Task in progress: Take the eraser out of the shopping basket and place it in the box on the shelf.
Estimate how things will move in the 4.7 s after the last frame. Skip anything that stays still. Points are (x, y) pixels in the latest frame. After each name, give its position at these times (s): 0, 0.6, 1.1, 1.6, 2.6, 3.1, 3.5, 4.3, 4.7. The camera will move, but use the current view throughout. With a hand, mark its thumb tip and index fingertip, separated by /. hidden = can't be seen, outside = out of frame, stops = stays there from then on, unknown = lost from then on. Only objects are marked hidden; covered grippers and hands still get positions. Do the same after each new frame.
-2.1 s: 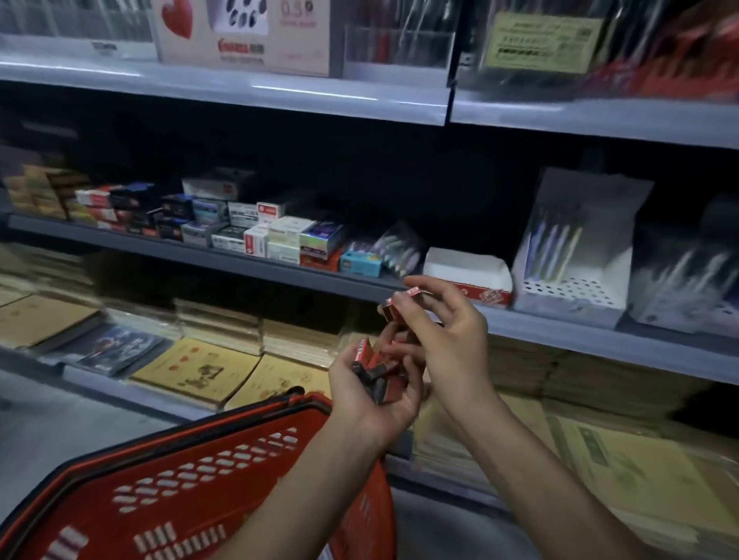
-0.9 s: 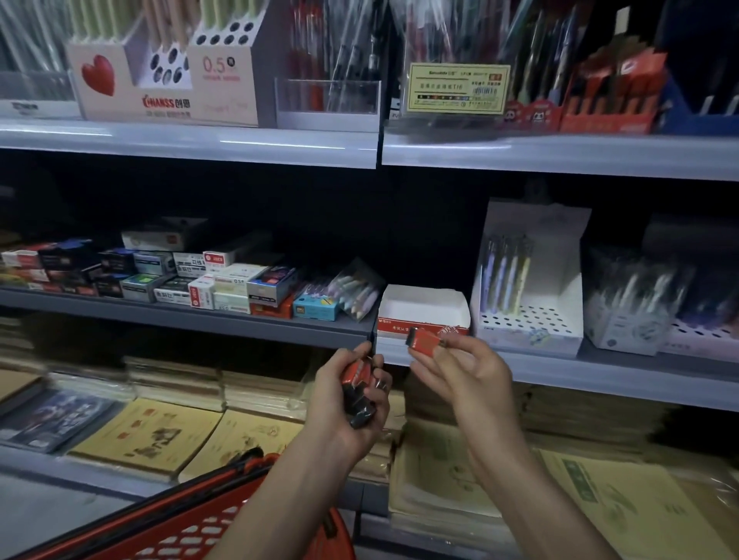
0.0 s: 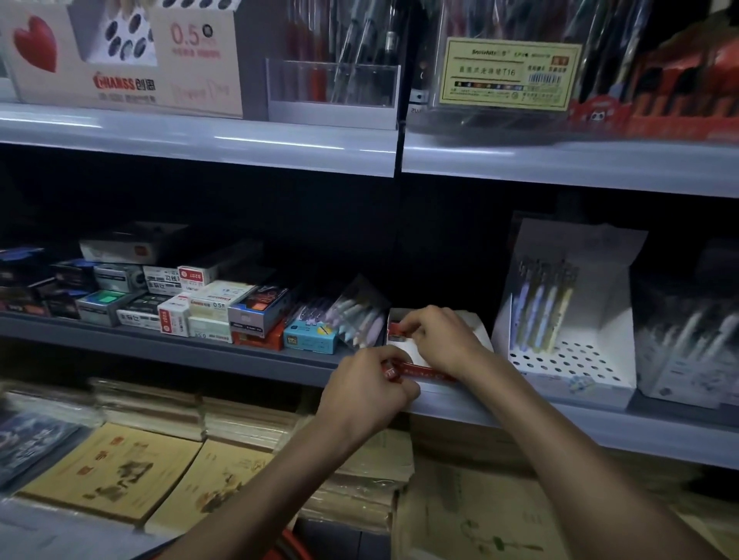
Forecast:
handful of red and black erasers: (391, 372) (339, 459) (354, 439) (383, 414) (384, 403) (373, 401) (336, 465) outside outside
red and black eraser: hidden hidden (361, 394) (432, 349) (416, 335) stops
left hand: (409, 384)/(412, 366) (355, 395)/(376, 417) (359, 368)/(379, 390) (396, 368)/(404, 356) (398, 367)/(409, 344) (388, 375)/(392, 337) (358, 435)/(382, 417) outside outside
right hand: (418, 334)/(397, 331) (364, 405)/(354, 399) (344, 417)/(353, 393) (438, 357)/(445, 340) (434, 337)/(408, 334) (429, 333)/(406, 328) (416, 384)/(385, 372) outside outside

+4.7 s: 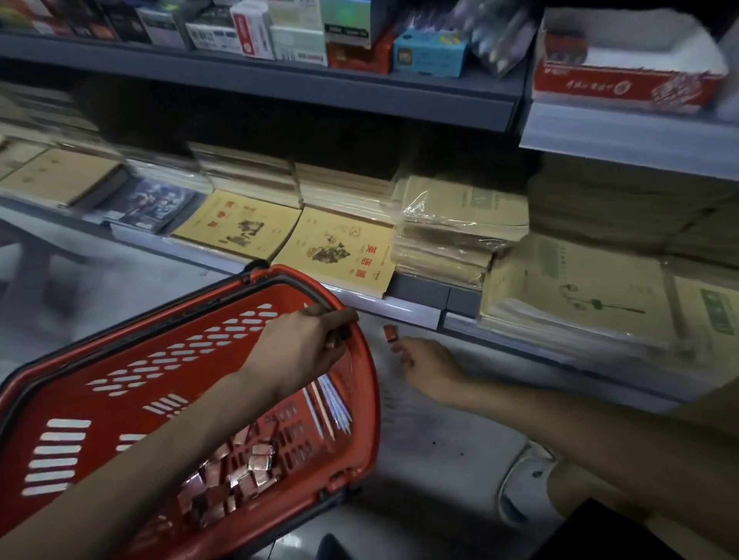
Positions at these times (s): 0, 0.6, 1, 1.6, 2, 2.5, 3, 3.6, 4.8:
handful of red and black erasers: (336, 337) (327, 345) hidden hidden hidden hidden hidden hidden (575, 57)
red and black eraser: (391, 334) hidden hidden (449, 326) (521, 247) (608, 136) outside (610, 40) (624, 27)
left hand: (341, 341)/(360, 305) (336, 344)/(354, 304) (342, 348)/(358, 304) (387, 331)/(414, 311) (446, 331)/(474, 314) (483, 266)/(521, 220) (598, 78)/(643, 9) (603, 74)/(613, 51) (607, 36)/outside
right hand: (409, 361)/(394, 345) (381, 358)/(384, 338) (386, 376)/(386, 360) (458, 341)/(450, 320) (528, 274)/(523, 217) (610, 144)/(637, 102) outside (646, 32)/(605, 33) outside

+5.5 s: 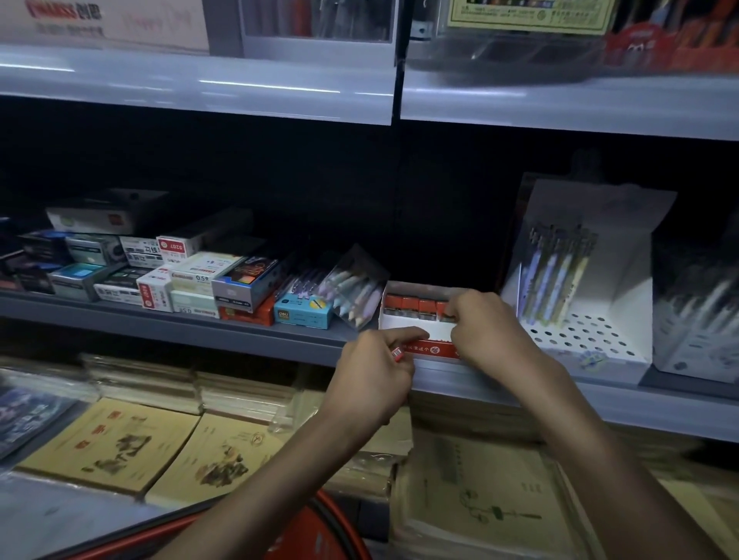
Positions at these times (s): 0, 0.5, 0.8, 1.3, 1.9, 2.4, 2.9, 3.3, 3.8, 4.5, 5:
handful of red and black erasers: (397, 354) (390, 365) (393, 374) (410, 339) (413, 363) (406, 373) (396, 396) (399, 394) (410, 360) (420, 326) (399, 337)
red and black eraser: hidden (392, 346) (398, 349) (468, 305) (466, 310) stops
red and black eraser: hidden hidden hidden hidden hidden hidden hidden (415, 357) (502, 354) (490, 359) (495, 337)
left hand: (404, 346)/(421, 319) (397, 285)/(426, 301) (398, 291)/(430, 310) (425, 328)/(436, 315) (424, 356)/(443, 329) (417, 365)/(448, 334) (407, 307)/(427, 331) (410, 305)/(442, 348) (443, 310)/(450, 312) (453, 297)/(459, 309) (379, 317)/(397, 300)
right hand: (459, 323)/(448, 320) (441, 308)/(407, 303) (391, 355)/(392, 335) (481, 290)/(468, 277) (451, 311)/(454, 325) (438, 329)/(430, 313) (430, 330)/(418, 347) (406, 360)/(412, 352) (471, 350)/(492, 348) (467, 365)/(476, 351) (464, 341)/(482, 337)

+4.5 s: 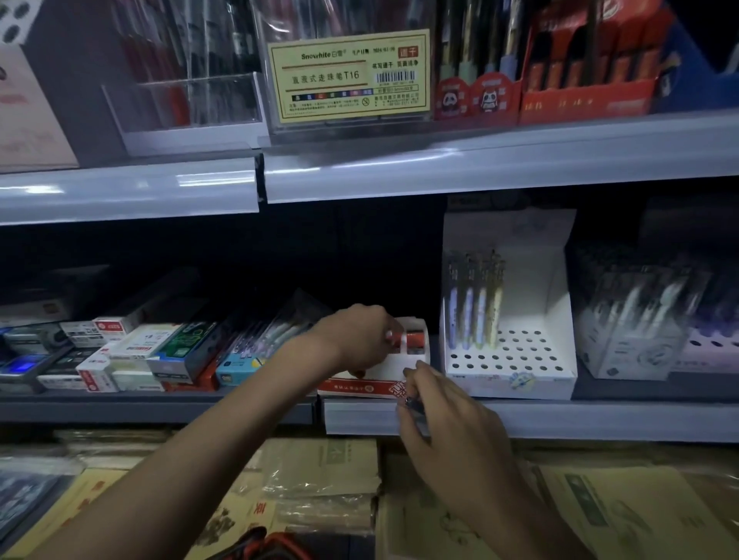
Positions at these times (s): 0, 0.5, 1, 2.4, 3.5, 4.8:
handful of red and black erasers: (360, 368) (337, 386) (311, 405) hidden hidden hidden
red and black eraser: (413, 404) (406, 387) (345, 334) (350, 332) (325, 366) (325, 366)
left hand: (388, 334)/(398, 343) (312, 371)/(332, 347) (313, 384)/(335, 366) (317, 385)/(330, 365) (319, 387)/(331, 364) (315, 391)/(331, 366)
right hand: (399, 409)/(404, 394) (387, 389)/(400, 385) (352, 316)/(360, 318) (348, 318)/(358, 325) (373, 351)/(355, 346) (367, 351)/(390, 356)

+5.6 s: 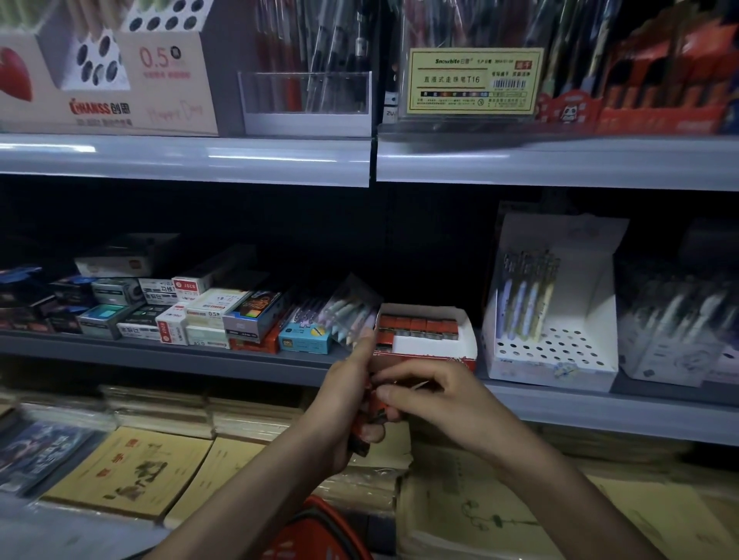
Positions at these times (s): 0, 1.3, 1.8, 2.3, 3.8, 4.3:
handful of red and black erasers: (366, 423) hidden (367, 396) (388, 444) hidden hidden
red and black eraser: (376, 401) (403, 344) stops
red and black eraser: hidden hidden (372, 375) (403, 399) (420, 343) (418, 344)
left hand: (375, 328)/(414, 371) (379, 352)/(389, 342) (364, 318)/(406, 390) (403, 344)/(413, 425) (377, 381)/(386, 335) (372, 390)/(389, 345)
right hand: (382, 390)/(372, 377) (416, 327)/(405, 330) (426, 339)/(407, 336) (411, 400)/(402, 406) (440, 340)/(423, 336) (435, 341)/(417, 340)

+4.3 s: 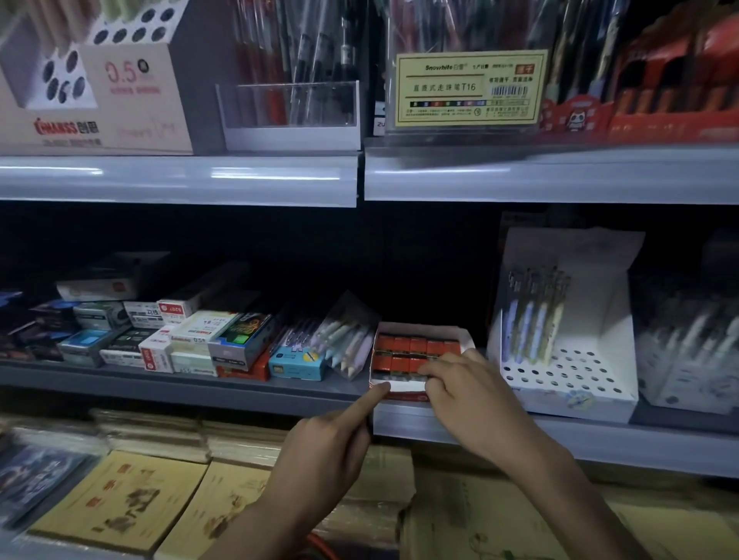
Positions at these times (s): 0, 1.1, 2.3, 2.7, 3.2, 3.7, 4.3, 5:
red and black eraser: hidden (405, 400) hidden (434, 376) (425, 394) hidden hidden hidden
left hand: (367, 426)/(385, 375) (359, 328)/(405, 330) (390, 429)/(402, 382) (388, 435)/(403, 382) (280, 518)/(285, 440) outside outside outside
right hand: (436, 369)/(417, 366) (429, 403)/(419, 383) (441, 374)/(441, 388) (436, 383)/(428, 370) (313, 510)/(323, 429) outside outside outside

